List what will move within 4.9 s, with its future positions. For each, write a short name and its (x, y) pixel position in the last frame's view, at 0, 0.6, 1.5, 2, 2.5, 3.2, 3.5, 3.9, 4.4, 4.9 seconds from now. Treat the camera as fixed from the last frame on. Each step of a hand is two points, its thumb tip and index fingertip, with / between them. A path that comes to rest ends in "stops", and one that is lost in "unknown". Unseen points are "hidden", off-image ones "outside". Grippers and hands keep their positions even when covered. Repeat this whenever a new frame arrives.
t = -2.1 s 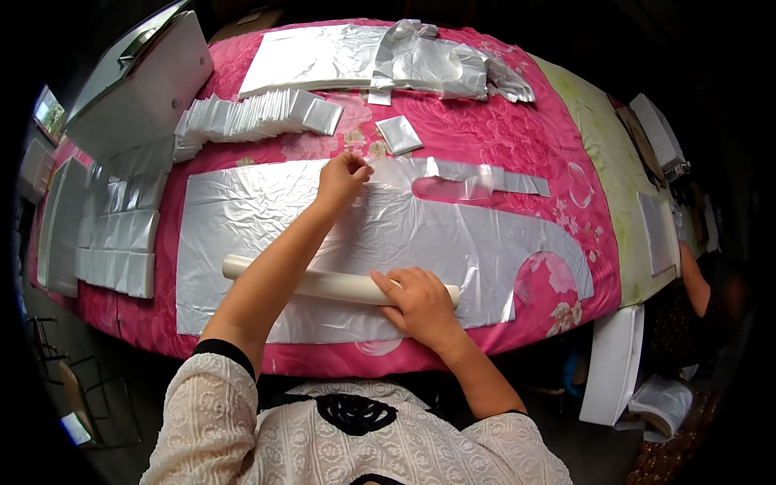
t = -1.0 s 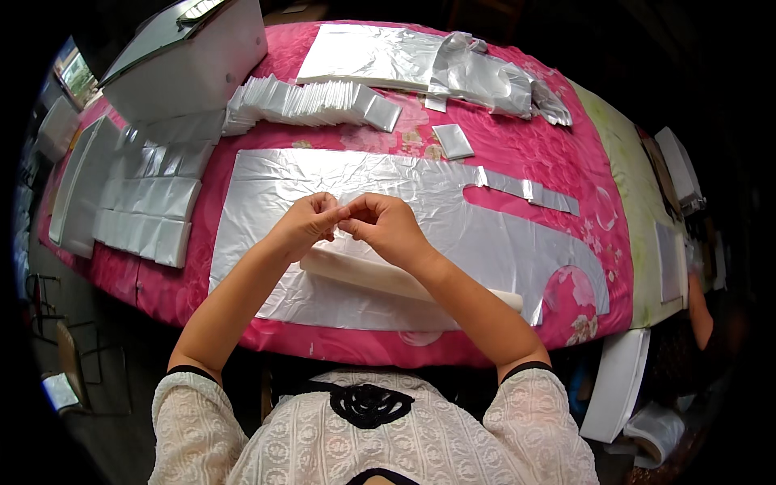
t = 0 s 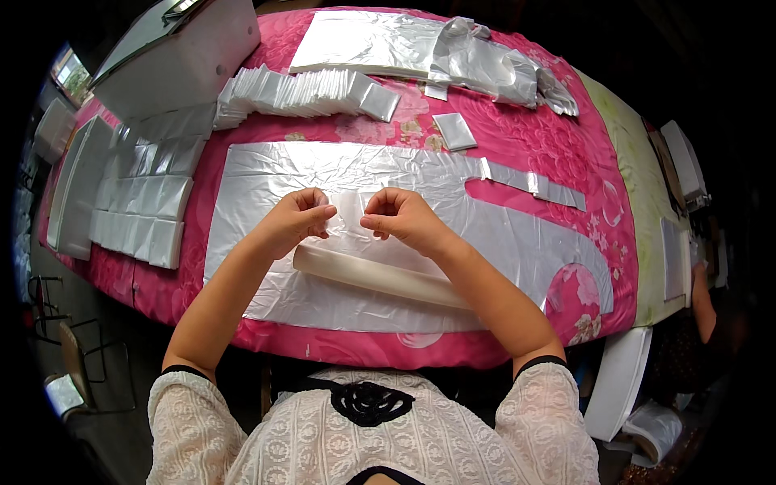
cream plastic tube: (404, 283) (404, 283) (463, 268) (436, 265) (434, 264) (448, 267) (451, 271) stops
thin white plastic apron: (378, 245) (378, 245) (378, 245) (378, 245) (407, 243) (374, 251) (363, 246) (369, 246) (361, 242) (352, 241)
narrow translucent plastic strip: (348, 210) (552, 171) hidden hidden hidden hidden hidden hidden hidden hidden
left hand: (335, 207)/(321, 212) (303, 210)/(293, 219) (256, 256)/(247, 261) (288, 299)/(284, 271) (437, 340)/(452, 295) (280, 248)/(284, 253) (252, 240)/(258, 245) (322, 232)/(327, 205) (439, 305)/(442, 258) (422, 316)/(429, 262)
right hand: (360, 222)/(367, 216) (603, 167)/(607, 169) (448, 296)/(479, 256) (548, 256)/(564, 238) (585, 264)/(589, 265) (427, 355)/(454, 347) (434, 359)/(451, 355) (436, 361)/(453, 357) (440, 365)/(455, 360) (458, 327)/(460, 275)

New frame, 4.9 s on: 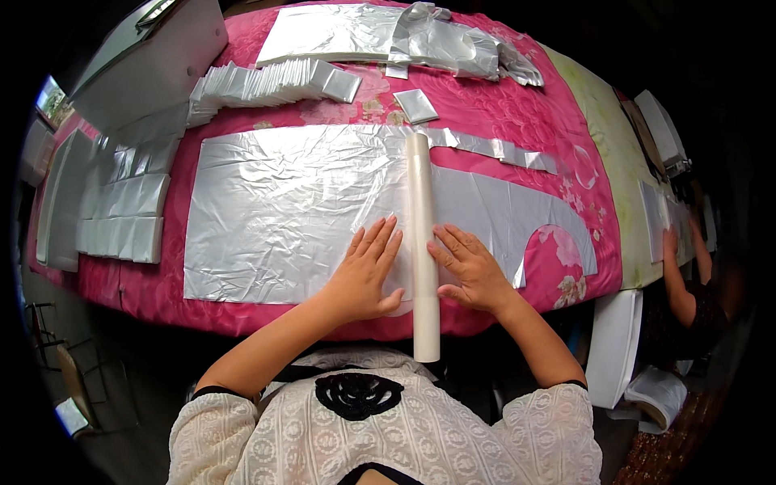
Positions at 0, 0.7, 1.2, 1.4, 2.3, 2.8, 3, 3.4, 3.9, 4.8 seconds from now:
cream plastic tube: (423, 242) (228, 234) (238, 236) (263, 226) (316, 269) (305, 291) (301, 312) (297, 351) (352, 259) (449, 191)
thin white plastic apron: (321, 218) (229, 214) (237, 205) (267, 186) (326, 251) (319, 265) (349, 241) (417, 217) (366, 239) (370, 241)
left hand: (397, 287)/(398, 231) (237, 322)/(205, 291) (256, 345)/(256, 308) (247, 343)/(291, 316) (287, 356)/(307, 343) (272, 362)/(303, 357) (268, 377)/(292, 370) (249, 401)/(262, 386) (331, 294)/(334, 270) (365, 348)/(382, 300)
right hand: (434, 295)/(431, 243) (230, 259)/(218, 228) (220, 224)/(250, 182) (248, 200)/(249, 174) (355, 160)/(362, 152) (360, 186)/(363, 195) (400, 163)/(400, 171) (469, 149)/(467, 156) (387, 160)/(388, 164) (458, 215)/(464, 185)

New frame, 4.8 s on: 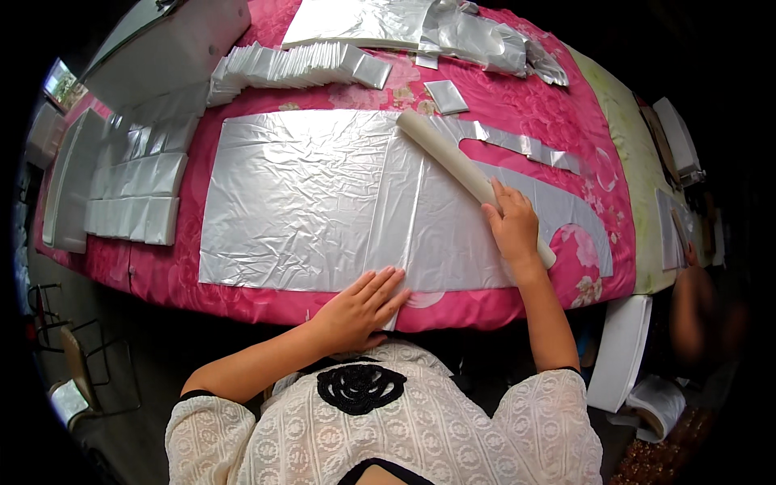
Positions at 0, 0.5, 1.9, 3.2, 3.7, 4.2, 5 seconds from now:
cream plastic tube: (478, 184) (385, 219) (393, 145) stops
thin white plastic apron: (395, 230) (390, 241) (390, 212) (391, 212) (395, 238) (392, 245) (388, 231)
left hand: (385, 339)/(406, 290) (391, 332)/(412, 298) (371, 256)/(374, 234) (380, 258)/(383, 247) (382, 295)/(390, 281) (374, 274)/(371, 231) (402, 258)/(393, 208)
right hand: (485, 209)/(492, 179) (411, 232)/(398, 203) (408, 250)/(406, 245) (410, 239)/(393, 211) (416, 263)/(398, 255) (411, 254)/(408, 252) (401, 233)/(410, 249)

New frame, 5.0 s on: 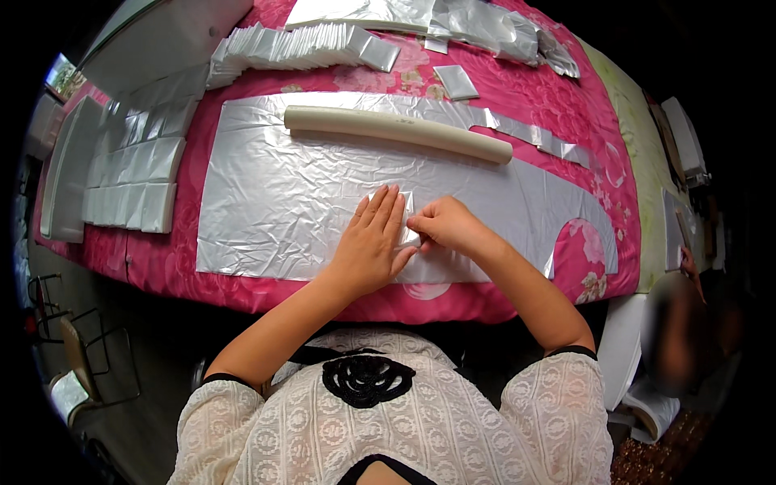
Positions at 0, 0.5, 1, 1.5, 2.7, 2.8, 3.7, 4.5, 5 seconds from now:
cream plastic tube: (401, 129) (401, 129) (401, 129) (401, 129) (409, 165) (412, 172) (441, 209) (438, 207) (456, 214)
thin white plastic apron: (394, 218) (396, 218) (394, 223) hidden (455, 78) stops
thin white plastic apron: (364, 179) (364, 179) (364, 179) (364, 179) (364, 179) (364, 179) (405, 190) (369, 200) (356, 197)
left hand: (407, 246)/(400, 195) (420, 270)/(396, 195) (345, 326)/(359, 308) (324, 332)/(333, 331) (356, 276)/(359, 243) (365, 270)/(366, 232) (437, 258)/(447, 198) (293, 200)/(297, 201) (244, 201)/(247, 197)
right hand: (407, 221)/(416, 237) (406, 241)/(421, 239) (382, 233)/(381, 190) (304, 341)/(285, 300) (456, 223)/(466, 186) (451, 236)/(465, 199) (594, 220)/(597, 220) (428, 319)/(460, 299) (446, 319)/(458, 312)

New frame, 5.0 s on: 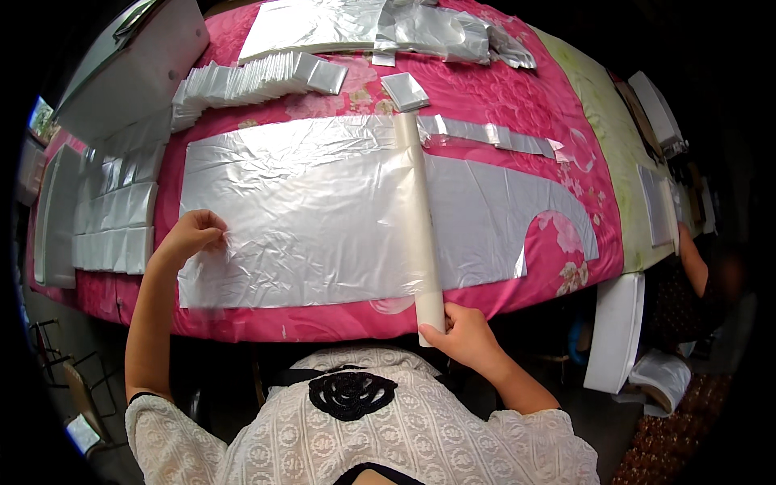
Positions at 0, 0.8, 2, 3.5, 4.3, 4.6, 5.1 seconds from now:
cream plastic tube: (420, 226) (418, 232) (419, 230) (215, 248) (293, 294) (295, 300) (296, 350)
thin white plastic apron: (321, 221) (323, 208) (284, 211) (212, 199) (302, 260) (304, 271) (391, 199)
left hand: (219, 236)/(222, 231) (399, 250)/(397, 205) (410, 251)/(402, 207) (203, 354)/(245, 316) (269, 368)/(298, 366) (268, 380)/(299, 368) (245, 401)/(260, 383)
right hand: (421, 329)/(435, 321) (422, 260)/(435, 272) (307, 242)/(296, 201) (189, 216)/(196, 194) (344, 155)/(348, 158) (334, 183)/(340, 190) (439, 126)/(439, 131)

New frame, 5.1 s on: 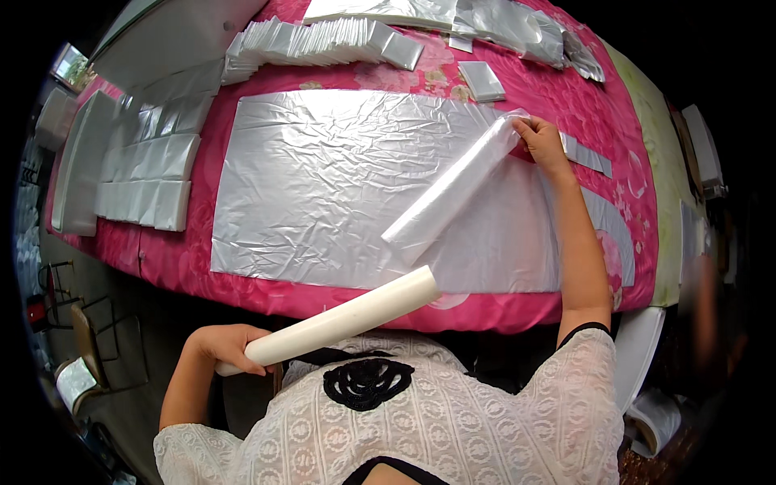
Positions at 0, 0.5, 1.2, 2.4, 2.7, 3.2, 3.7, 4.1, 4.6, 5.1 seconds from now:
cream plastic tube: (330, 327) (400, 219) (411, 183) (429, 130) stops
thin white plastic apron: (455, 188) (413, 199) (407, 220) (407, 232) (412, 190) (413, 189) (411, 228) (410, 215) (412, 213) (409, 209)
left hand: (267, 374)/(285, 356) (387, 319)/(409, 268) (414, 336)/(425, 288) (380, 265)/(403, 233) (395, 229)/(392, 183) (401, 248)/(406, 209) (394, 273)/(401, 255) (386, 246)/(384, 204) (413, 237)/(401, 180) (429, 258)/(405, 186)
right hand: (513, 123)/(512, 128) (433, 127)/(437, 134) (425, 196)/(419, 167) (427, 251)/(420, 239) (422, 209)/(426, 222) (424, 221)/(420, 186) (434, 238)/(417, 228) (428, 231)/(426, 226) (415, 211)/(428, 227) (440, 240)/(448, 223)

